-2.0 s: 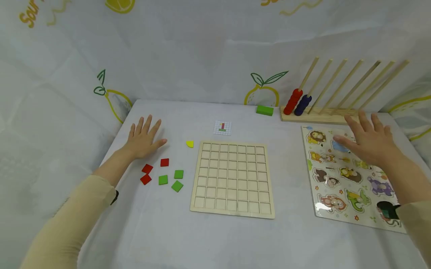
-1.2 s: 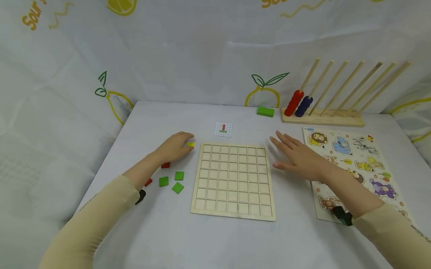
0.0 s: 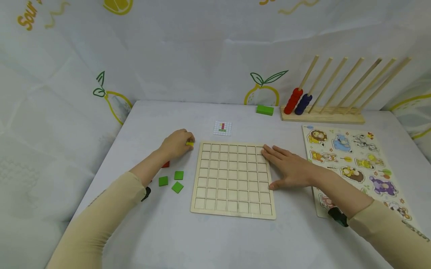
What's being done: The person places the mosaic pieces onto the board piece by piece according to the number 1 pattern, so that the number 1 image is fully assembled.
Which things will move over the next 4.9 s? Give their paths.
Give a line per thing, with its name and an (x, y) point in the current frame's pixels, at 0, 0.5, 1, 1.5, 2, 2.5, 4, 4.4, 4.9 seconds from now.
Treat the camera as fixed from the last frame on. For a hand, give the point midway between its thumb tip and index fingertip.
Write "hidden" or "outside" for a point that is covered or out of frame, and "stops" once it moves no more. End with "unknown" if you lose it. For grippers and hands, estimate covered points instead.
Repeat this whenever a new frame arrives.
yellow mosaic tile: (190, 144) (190, 143) (191, 143) (199, 138) (212, 143) (223, 151) (225, 156) stops
left hand: (198, 146) (197, 145) (197, 144) (206, 141) (219, 144) (229, 150) (231, 156) (227, 150) (209, 141)

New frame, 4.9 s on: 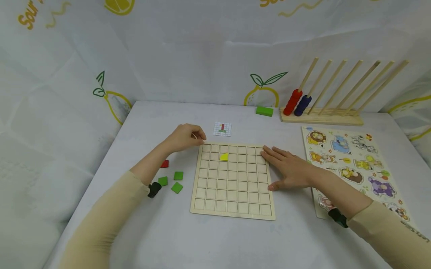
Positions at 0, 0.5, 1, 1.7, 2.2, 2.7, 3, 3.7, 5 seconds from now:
red square mosaic tile: (164, 164) (164, 164) (164, 164) (164, 164) (165, 164) (165, 163) (163, 161) (174, 159) (224, 154)
left hand: (209, 142) (184, 151) (170, 164) (169, 165) (168, 166) (167, 165) (167, 165) (177, 160) (231, 154)

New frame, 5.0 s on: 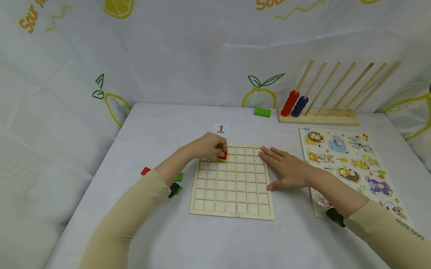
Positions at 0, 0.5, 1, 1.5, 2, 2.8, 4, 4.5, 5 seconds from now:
red square mosaic tile: (223, 155) (230, 156) stops
left hand: (230, 155) (237, 154) (238, 157) (238, 158) (238, 156) (224, 141) (156, 158) (152, 169) (152, 171)

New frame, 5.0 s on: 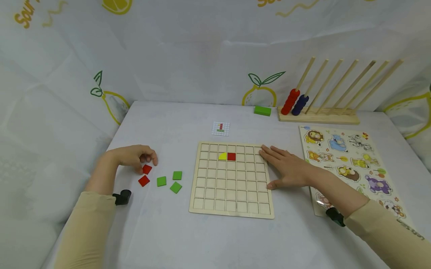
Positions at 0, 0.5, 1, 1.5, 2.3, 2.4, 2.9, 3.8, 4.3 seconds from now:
red square mosaic tile: (147, 169) (149, 161) (152, 156) (158, 154) (185, 149) (191, 150) (206, 152) (230, 163) (232, 165)
left hand: (151, 169) (154, 164) (156, 159) (160, 154) (190, 150) (195, 150) (213, 152) (237, 162) (239, 164)

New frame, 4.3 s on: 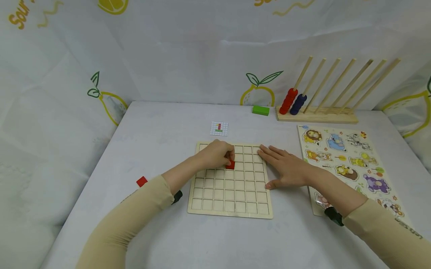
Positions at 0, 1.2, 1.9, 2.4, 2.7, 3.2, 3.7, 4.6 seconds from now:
left hand: (237, 164) (237, 165) (236, 157) (224, 140) (213, 135) (183, 131) (155, 164) (146, 182)

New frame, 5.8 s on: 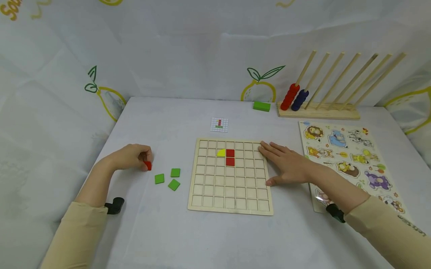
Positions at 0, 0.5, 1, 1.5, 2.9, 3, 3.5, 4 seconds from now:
red square mosaic tile: (147, 165) (162, 155) (194, 154) (216, 165) (230, 171) stops
left hand: (150, 167) (165, 155) (198, 156) (222, 165) (237, 171) stops

